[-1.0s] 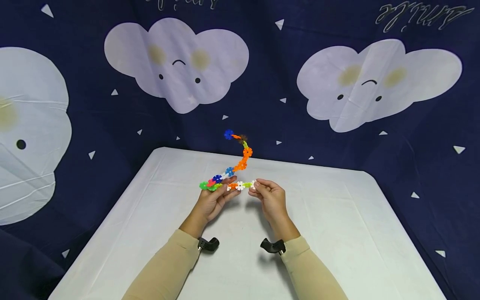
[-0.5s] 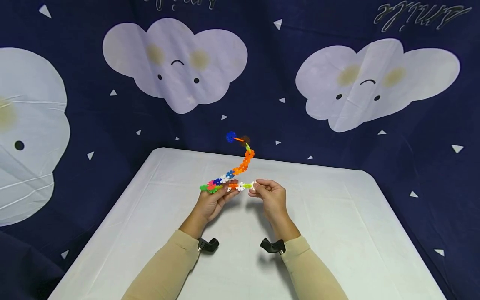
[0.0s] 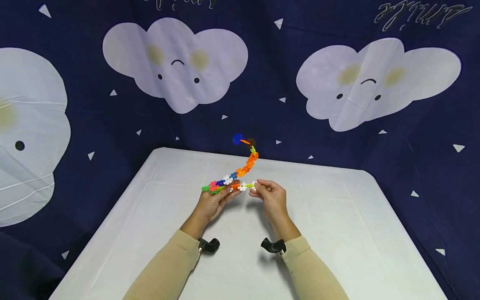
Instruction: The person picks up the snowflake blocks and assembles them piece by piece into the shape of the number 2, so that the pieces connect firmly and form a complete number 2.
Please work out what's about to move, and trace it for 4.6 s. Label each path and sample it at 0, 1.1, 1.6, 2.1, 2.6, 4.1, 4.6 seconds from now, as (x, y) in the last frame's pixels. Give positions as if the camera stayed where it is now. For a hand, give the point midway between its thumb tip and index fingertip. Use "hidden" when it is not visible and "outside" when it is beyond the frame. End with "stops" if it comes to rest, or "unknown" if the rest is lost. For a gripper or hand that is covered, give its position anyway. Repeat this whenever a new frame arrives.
colorful snowflake block number 2: (234, 176) (229, 172) (230, 175) (233, 176) (239, 175) (245, 196) (246, 199)
left hand: (233, 183) (230, 181) (231, 181) (232, 183) (227, 185) (235, 202) (235, 194)
right hand: (256, 183) (255, 184) (255, 184) (252, 185) (257, 185) (265, 206) (267, 212)

